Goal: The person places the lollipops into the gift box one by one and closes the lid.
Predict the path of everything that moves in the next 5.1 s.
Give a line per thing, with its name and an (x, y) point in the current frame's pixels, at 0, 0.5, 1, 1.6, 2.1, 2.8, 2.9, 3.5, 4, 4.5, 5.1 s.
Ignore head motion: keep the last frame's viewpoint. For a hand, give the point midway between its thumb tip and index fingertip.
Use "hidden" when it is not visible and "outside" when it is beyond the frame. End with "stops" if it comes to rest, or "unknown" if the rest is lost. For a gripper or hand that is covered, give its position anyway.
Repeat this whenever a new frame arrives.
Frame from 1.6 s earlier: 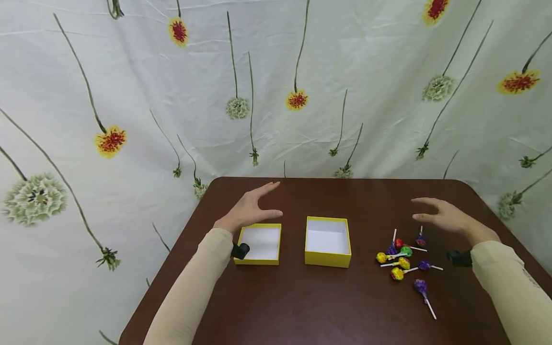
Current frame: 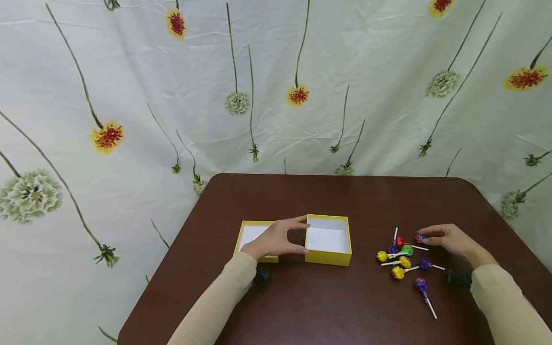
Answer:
purple lollipop: (421, 239) (421, 238) (418, 235) (415, 233) (411, 230) (400, 226) (398, 225) (373, 225) (354, 227) (338, 232) (322, 235)
right hand: (407, 237) (408, 236) (405, 233) (402, 232) (399, 228) (388, 222) (386, 222) (362, 221) (344, 225) (327, 231) (309, 234)

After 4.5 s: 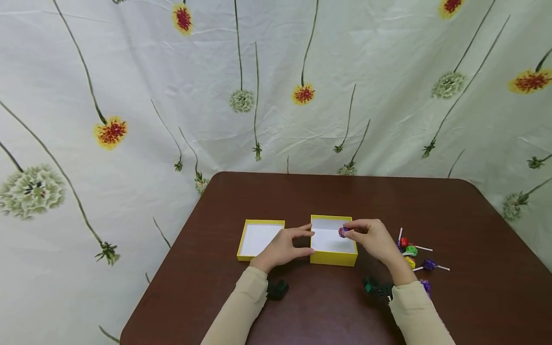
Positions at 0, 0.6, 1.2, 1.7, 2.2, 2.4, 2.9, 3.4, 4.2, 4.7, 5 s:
purple lollipop: (343, 232) (327, 235) (321, 241) (317, 242) (317, 242) (317, 242) (316, 244) stops
right hand: (332, 230) (314, 234) (308, 238) (306, 240) (304, 240) (304, 241) (303, 243) (304, 242) (328, 231) (361, 242) (370, 249)

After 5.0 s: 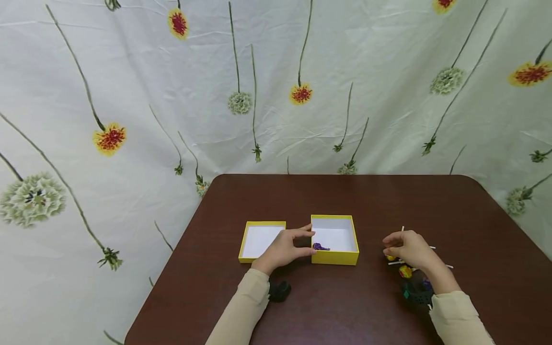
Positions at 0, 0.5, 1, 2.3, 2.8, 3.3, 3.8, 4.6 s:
yellow lollipop: (391, 257) (386, 255) (384, 254) (365, 236) (341, 228) (328, 225) (322, 229) (318, 239)
right hand: (372, 248) (370, 253) (367, 254) (350, 235) (328, 227) (316, 224) (310, 228) (305, 236)

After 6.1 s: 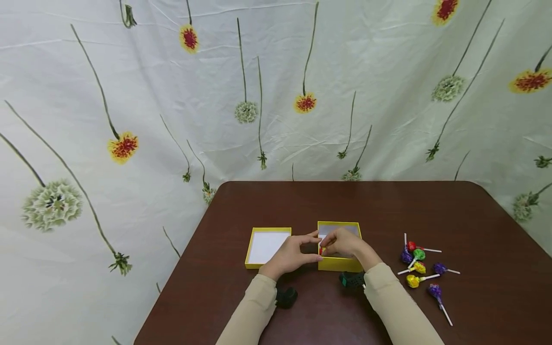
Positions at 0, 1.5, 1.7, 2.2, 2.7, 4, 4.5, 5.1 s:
red lollipop: (412, 246) (412, 246) (412, 246) (412, 246) (412, 246) (411, 244) (407, 242) (400, 236)
right hand: (311, 250) (350, 227) (367, 225) (388, 223) (399, 233) (395, 244) (394, 241) (386, 235)

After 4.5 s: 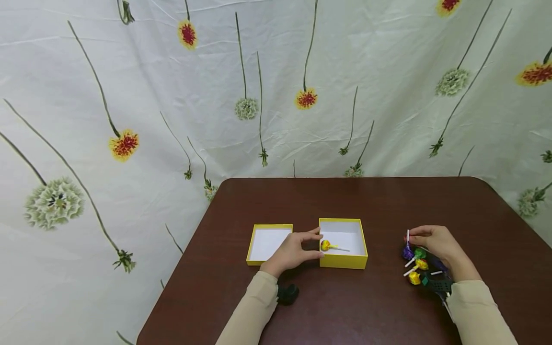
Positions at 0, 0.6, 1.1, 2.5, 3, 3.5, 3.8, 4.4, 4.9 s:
red lollipop: (409, 239) (402, 232) (395, 230) (362, 230) (348, 228) (337, 229) (333, 231) (329, 231) (326, 232)
right hand: (396, 237) (388, 231) (380, 226) (349, 226) (335, 224) (324, 226) (321, 227) (316, 227) (315, 228)

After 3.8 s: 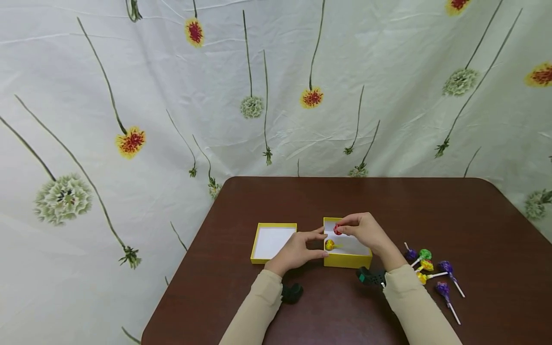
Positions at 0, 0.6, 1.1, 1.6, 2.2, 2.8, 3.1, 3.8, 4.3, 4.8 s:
red lollipop: (338, 230) (333, 230) (331, 231) (331, 233) (330, 235) (330, 238) stops
right hand: (326, 227) (321, 226) (319, 227) (318, 229) (317, 231) (316, 235) (316, 237) (316, 236) (315, 232) (316, 226)

